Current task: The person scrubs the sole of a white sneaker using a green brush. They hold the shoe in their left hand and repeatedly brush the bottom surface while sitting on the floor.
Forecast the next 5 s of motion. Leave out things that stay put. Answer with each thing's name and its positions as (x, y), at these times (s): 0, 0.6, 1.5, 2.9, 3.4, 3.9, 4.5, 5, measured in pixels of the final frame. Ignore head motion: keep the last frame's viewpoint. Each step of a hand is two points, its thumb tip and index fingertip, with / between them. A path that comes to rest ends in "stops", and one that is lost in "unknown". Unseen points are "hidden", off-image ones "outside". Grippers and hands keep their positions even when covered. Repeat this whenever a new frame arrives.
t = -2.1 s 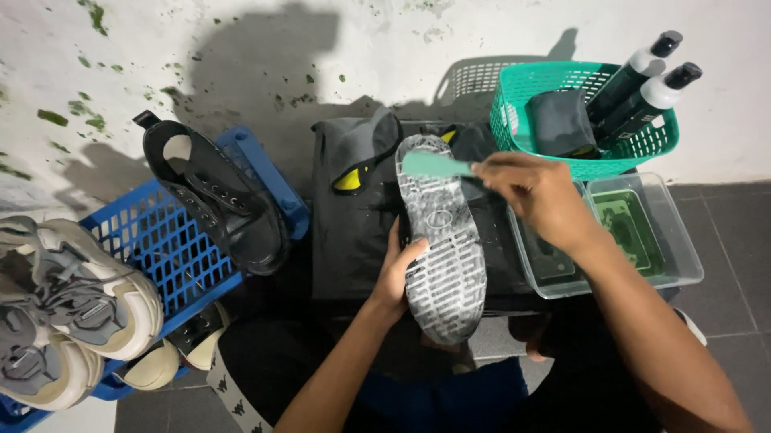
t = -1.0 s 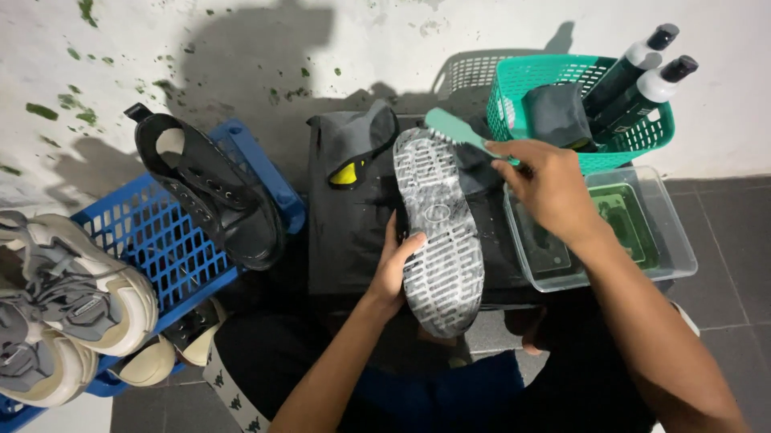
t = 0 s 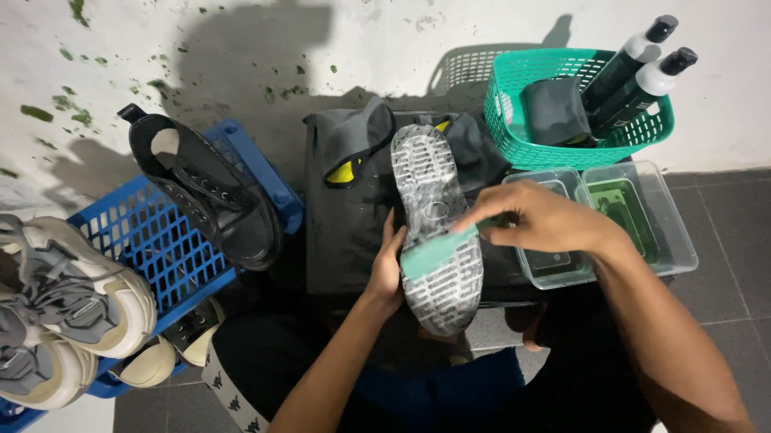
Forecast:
black shoe with soapy treaded sole: (436, 229) (434, 230) (432, 228) (433, 222) (433, 223) (434, 221) (430, 211) (430, 210)
mint green scrub brush: (451, 243) (446, 221) (440, 237) (446, 214) (438, 243) (446, 210) (443, 229) (431, 240)
left hand: (409, 235)/(397, 206) (411, 227)/(395, 198) (407, 226)/(391, 198) (411, 225)/(393, 193) (408, 223)/(391, 192) (412, 222)/(393, 191) (403, 211)/(381, 185) (404, 211)/(382, 185)
right hand: (485, 233)/(453, 229) (480, 210)/(444, 203) (470, 230)/(436, 222) (486, 204)/(452, 201) (477, 224)/(438, 224) (486, 203)/(449, 198) (483, 217)/(442, 213) (469, 228)/(432, 225)

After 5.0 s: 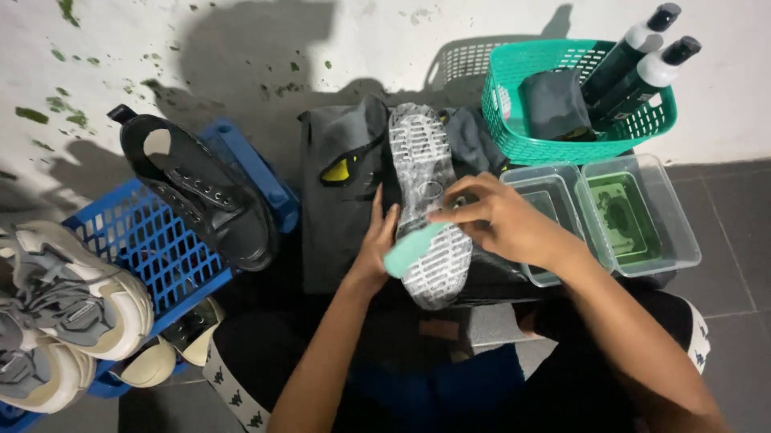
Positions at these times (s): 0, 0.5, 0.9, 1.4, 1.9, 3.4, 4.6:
mint green scrub brush: (428, 236) (444, 229) (442, 224) (425, 236) (449, 233) (460, 178) (473, 187)
left hand: (401, 206)/(380, 180) (396, 202)/(376, 179) (395, 204)/(375, 180) (393, 209)/(382, 185) (395, 203)/(373, 179) (430, 221)/(384, 175) (421, 226)/(375, 179)
right hand: (467, 223)/(429, 220) (478, 213)/(442, 212) (481, 208)/(441, 207) (467, 222)/(428, 219) (483, 216)/(444, 218) (495, 181)/(469, 167) (499, 194)/(481, 176)

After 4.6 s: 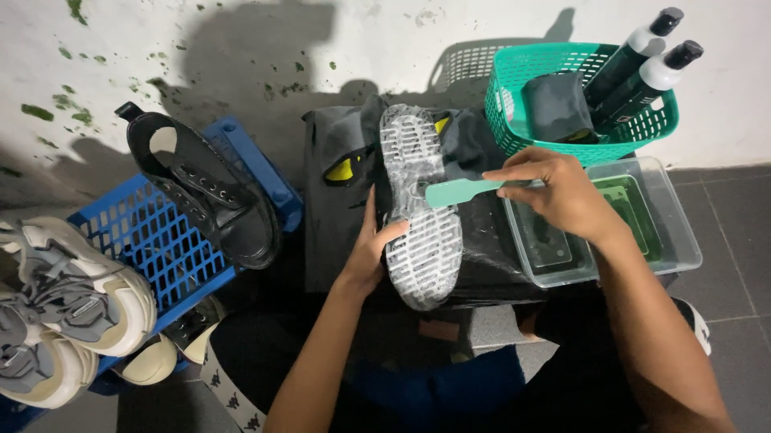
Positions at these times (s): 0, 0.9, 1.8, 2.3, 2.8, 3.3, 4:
mint green scrub brush: (476, 188) (460, 190) (430, 233) (444, 214) (461, 174) (442, 188) (449, 193)
left hand: (424, 225)/(378, 180) (403, 223)/(386, 181) (397, 205)/(374, 177) stops
right hand: (502, 194)/(483, 177) (481, 202)/(467, 184) (454, 230)/(437, 222) (470, 214)/(449, 203) (481, 186)/(471, 171) (463, 199)/(451, 184) (474, 203)/(456, 185)

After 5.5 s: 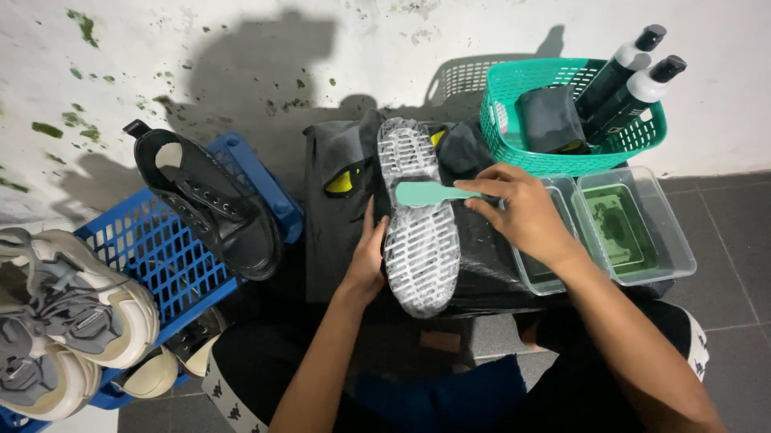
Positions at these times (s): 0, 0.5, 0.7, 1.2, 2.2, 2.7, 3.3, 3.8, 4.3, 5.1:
mint green scrub brush: (449, 192) (444, 194) (443, 206) (446, 208) (429, 220) (423, 244) (425, 261) (457, 185) (466, 192) (465, 172)
left hand: (392, 217)/(373, 191) (391, 217)/(372, 191) (390, 216)/(371, 190) (393, 215)/(372, 189) (393, 216)/(372, 190) (394, 216)/(373, 191) (392, 213)/(371, 189) (394, 211)/(374, 188) (417, 229)/(377, 190) (413, 231)/(378, 192)
right hand: (470, 201)/(454, 185) (465, 204)/(449, 189) (463, 215)/(447, 199) (468, 212)/(450, 199) (454, 221)/(437, 213) (448, 238)/(431, 233) (449, 248)/(428, 246) (477, 198)/(464, 182) (485, 205)/(473, 188) (483, 186)/(477, 167)

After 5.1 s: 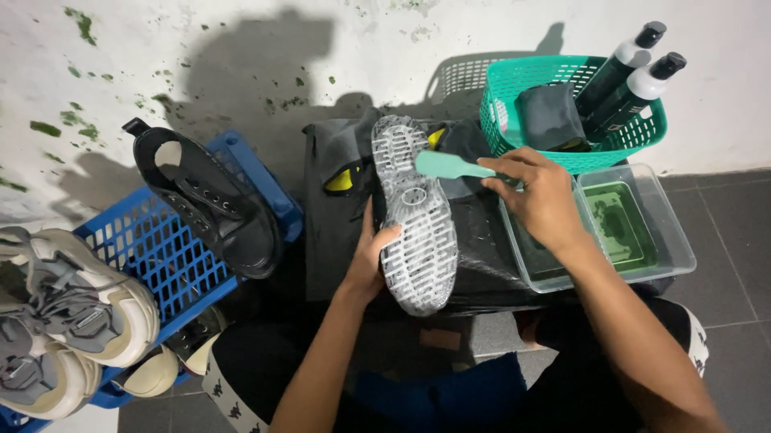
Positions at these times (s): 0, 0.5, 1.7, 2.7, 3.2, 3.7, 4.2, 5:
mint green scrub brush: (467, 170) (459, 200) (445, 162) (453, 170) (462, 141) (472, 179) (463, 146) (457, 170)
right hand: (485, 184)/(479, 164) (482, 213)/(465, 195) (460, 185)/(465, 186) (474, 194)/(465, 174) (475, 171)/(473, 153) (495, 204)/(485, 184) (474, 177)/(473, 154) (476, 192)/(468, 173)

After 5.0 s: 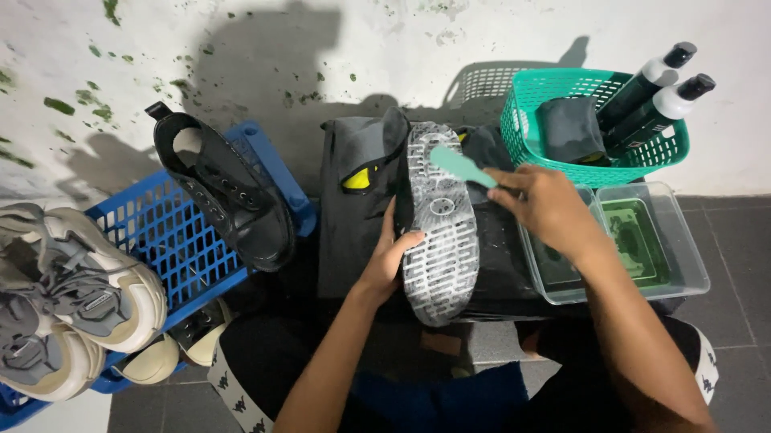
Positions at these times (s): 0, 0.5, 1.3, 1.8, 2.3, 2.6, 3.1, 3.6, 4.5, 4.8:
mint green scrub brush: (475, 174) (447, 164) (456, 202) (466, 199) (458, 212) (467, 198) (463, 217) (466, 202) (465, 206) (454, 197)
left hand: (433, 237)/(402, 192) (431, 233)/(404, 194) (434, 212)/(398, 199) (402, 197)/(391, 199) (410, 198)/(394, 199) (408, 200)/(396, 198) (408, 198)/(395, 197) (405, 203)/(394, 198) (406, 200)/(397, 197) (422, 195)/(392, 184)
right hand: (493, 197)/(485, 178) (462, 182)/(455, 165) (473, 214)/(458, 196) (479, 217)/(481, 216) (474, 220)/(459, 207) (483, 210)/(474, 197) (479, 223)/(464, 204) (486, 214)/(470, 195) (483, 219)/(467, 200) (471, 211)/(460, 193)

